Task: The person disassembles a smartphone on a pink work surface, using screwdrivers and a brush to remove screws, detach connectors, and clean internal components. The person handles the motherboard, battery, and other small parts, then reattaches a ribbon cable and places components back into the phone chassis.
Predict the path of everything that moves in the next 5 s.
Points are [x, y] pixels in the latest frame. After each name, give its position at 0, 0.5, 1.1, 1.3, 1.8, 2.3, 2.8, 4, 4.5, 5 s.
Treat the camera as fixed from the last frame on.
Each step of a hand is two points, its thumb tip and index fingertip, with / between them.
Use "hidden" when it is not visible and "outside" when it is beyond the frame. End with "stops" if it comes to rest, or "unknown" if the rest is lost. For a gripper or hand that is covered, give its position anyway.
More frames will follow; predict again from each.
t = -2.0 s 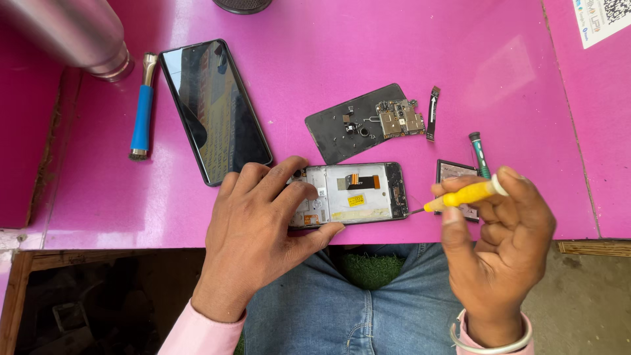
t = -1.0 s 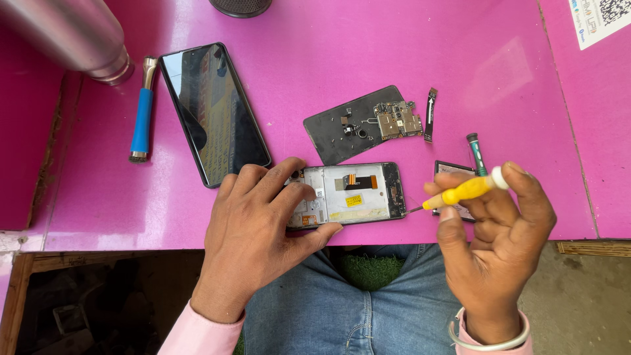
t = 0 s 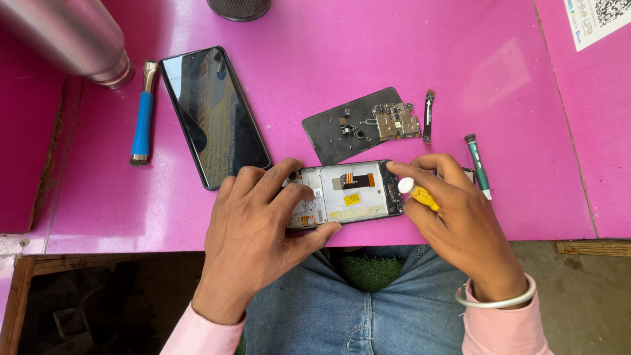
yellow screwdriver: [422, 195] [428, 182] [420, 176] [421, 176] [427, 179] [449, 142] [406, 99] [462, 188] [431, 209] [436, 225]
small black bracket: [392, 190] [392, 190] [392, 190] [395, 190] [398, 191] [420, 150] [392, 99] [437, 150] stops
right hand: [408, 201]/[393, 162] [399, 220]/[396, 176] [397, 223]/[393, 172] [396, 222]/[396, 172] [403, 222]/[407, 178] [410, 169]/[413, 146] [381, 107]/[376, 102] [423, 195]/[424, 180] [410, 211]/[417, 202] [413, 221]/[413, 201]

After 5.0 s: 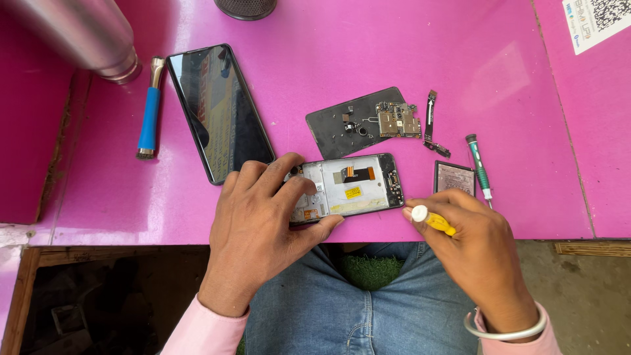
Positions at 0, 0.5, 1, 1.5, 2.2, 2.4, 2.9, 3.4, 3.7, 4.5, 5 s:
open phone chassis: [341, 189] [340, 189] [343, 193] [342, 194] [342, 194] [341, 194] [343, 194] [342, 194] [343, 196] [347, 201] [348, 201]
yellow screwdriver: [438, 222] [438, 206] [388, 118] [489, 100] [482, 119] stops
black ribbon cable: [430, 117] [430, 117] [430, 117] [430, 117] [439, 116] [457, 128] [356, 216] [416, 149] stops
left hand: [333, 224]/[306, 189] [333, 223]/[306, 189] [333, 226]/[307, 191] [333, 227]/[308, 192] [342, 235]/[309, 184] [344, 233]/[312, 161] [341, 241]/[318, 186] [335, 230]/[318, 166] [335, 228]/[321, 167] [338, 233]/[322, 175] [337, 235]/[322, 176]
right hand: [413, 220]/[413, 200] [415, 201]/[426, 186] [372, 126]/[378, 111] [482, 112]/[486, 79] [442, 139]/[448, 132] [468, 147]/[471, 139] [386, 241]/[392, 234] [422, 204]/[438, 173] [402, 204]/[406, 141] [396, 202]/[378, 167] [399, 217]/[385, 170]

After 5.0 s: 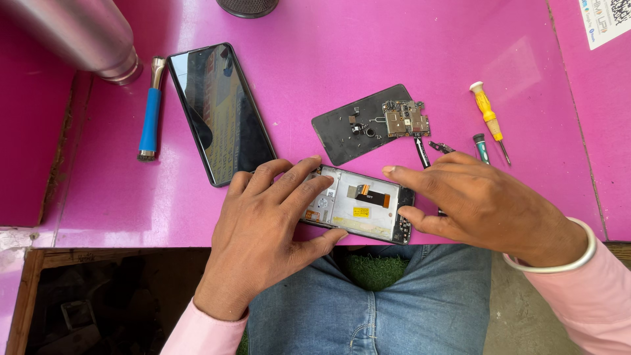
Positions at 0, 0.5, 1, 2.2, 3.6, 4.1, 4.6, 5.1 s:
open phone chassis: [351, 202] [353, 209] [352, 207] [353, 210] [358, 215] [356, 216] [352, 229] [350, 228]
green screwdriver: [483, 152] [483, 152] [483, 152] [458, 263] [439, 266] [456, 271] [474, 262] [444, 261]
left hand: [340, 236]/[325, 177] [341, 242]/[326, 179] [342, 241]/[325, 181] [342, 249]/[327, 177] [335, 245]/[334, 178] [359, 264]/[346, 161] [371, 268]/[366, 191] [367, 268]/[364, 189]
right hand: [403, 218]/[389, 170] [400, 203]/[395, 181] [476, 167]/[483, 156] [437, 261]/[448, 248] [428, 267]/[435, 253] [442, 266]/[451, 256] [455, 263]/[459, 243] [434, 263]/[434, 247]

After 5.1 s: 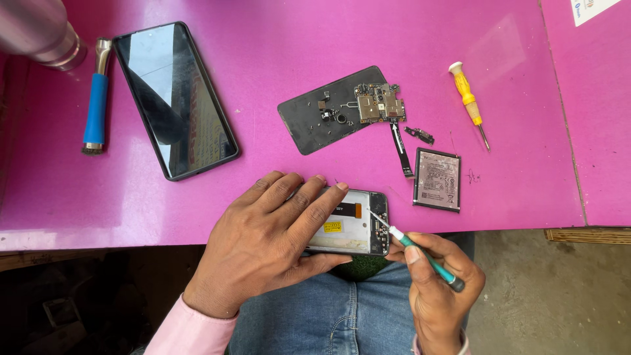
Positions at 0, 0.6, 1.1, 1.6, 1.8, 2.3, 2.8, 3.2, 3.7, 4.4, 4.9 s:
open phone chassis: [325, 220] [326, 219] [325, 218] [339, 225] [338, 226] [332, 216] [328, 216] [335, 219] [339, 226] stops
green screwdriver: [419, 252] [439, 279] [413, 279] [490, 273] [516, 286] [475, 269] [457, 228] [514, 248] [512, 261] [506, 279] [511, 304]
left hand: [344, 260]/[339, 179] [343, 258]/[338, 175] [342, 256]/[335, 174] [349, 273]/[327, 185] [350, 267]/[324, 195] [346, 248]/[327, 205] [340, 255]/[327, 199] [356, 262]/[323, 186] [356, 277]/[315, 197] [357, 277]/[313, 197] [358, 269]/[321, 195]
right hand: [416, 252]/[416, 235] [428, 273]/[430, 260] [404, 273]/[410, 261] [540, 340]/[510, 290] [492, 347]/[516, 310] [466, 339]/[462, 307] [552, 322]/[452, 255] [541, 293]/[510, 239] [568, 325]/[515, 256] [539, 308]/[513, 272] [521, 303]/[536, 272]

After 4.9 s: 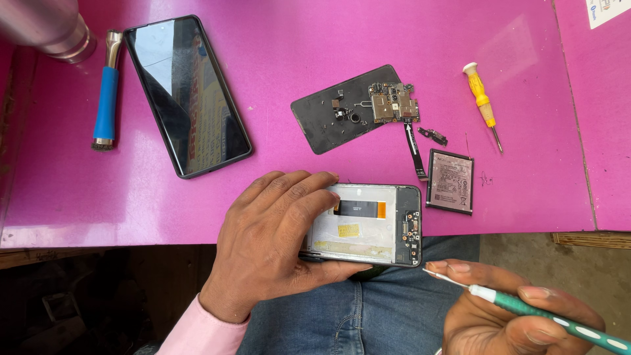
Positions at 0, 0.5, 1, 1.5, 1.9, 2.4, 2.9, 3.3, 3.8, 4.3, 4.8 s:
open phone chassis: [349, 224] [346, 217] [342, 212] [336, 209] [332, 207] [328, 207] [335, 223] [329, 241] [337, 242] [341, 238] [342, 224]
green screwdriver: [523, 309] [525, 294] [540, 287] [503, 264] [494, 268] [456, 249] [479, 245] [502, 276] [519, 267] [483, 233] [509, 244]
left hand: [367, 270]/[331, 196] [365, 263]/[332, 194] [362, 254]/[332, 191] [352, 245]/[325, 187] [351, 245]/[327, 177] [352, 250]/[329, 173] [351, 276]/[319, 201] [344, 299]/[297, 214] [351, 299]/[322, 212] [358, 292]/[324, 214] [359, 273]/[324, 208]
right hand: [533, 308]/[548, 277] [543, 308]/[512, 269] [542, 295]/[509, 270] [491, 271]/[491, 245] [462, 253]/[485, 229] [422, 241]/[442, 223] [474, 247]/[476, 227] [483, 277]/[499, 252] [486, 262]/[501, 236] [476, 236]/[468, 217] [499, 243]/[495, 222]

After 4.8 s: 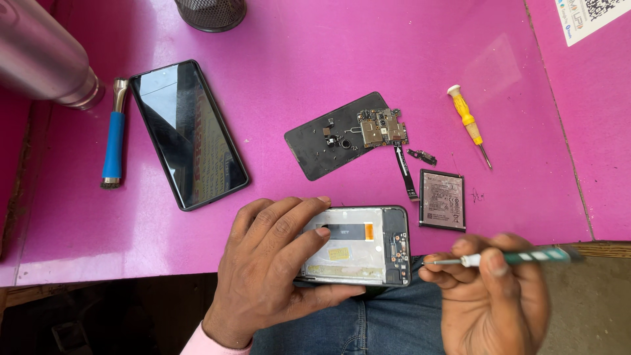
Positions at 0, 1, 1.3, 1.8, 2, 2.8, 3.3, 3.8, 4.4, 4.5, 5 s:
open phone chassis: [340, 246] [415, 222] [384, 234] [458, 240] [467, 244] [423, 298] [259, 220] [295, 219] [295, 216] [294, 216] [290, 207]
green screwdriver: [508, 258] [453, 270] [410, 290] hidden hidden hidden [365, 250] [419, 221] [454, 222] [461, 215] [381, 214]
small charging port board: [399, 254] hidden hidden [346, 185] [350, 186] [364, 190] stops
long black speaker module: [391, 233] hidden hidden [361, 200] [357, 198] [344, 190] [344, 190] [369, 188] [408, 172] [426, 165] [430, 170]
left hand: [360, 294]/[322, 232] [394, 236]/[377, 152] [306, 143]/[385, 135] [315, 150]/[380, 147] [341, 137]/[357, 179] outside/[408, 228] [265, 266]/[244, 163] [310, 261]/[301, 172] [314, 256]/[295, 173] [315, 253]/[295, 174] [311, 238]/[292, 180]
right hand: [498, 257]/[493, 236] [416, 305]/[433, 238] [378, 299]/[419, 227] [517, 311]/[429, 236] [538, 312]/[438, 227] outside/[353, 292] [338, 230]/[365, 204] [391, 204]/[384, 199] [431, 196]/[434, 184] [445, 189]/[451, 178] [380, 208]/[387, 185]

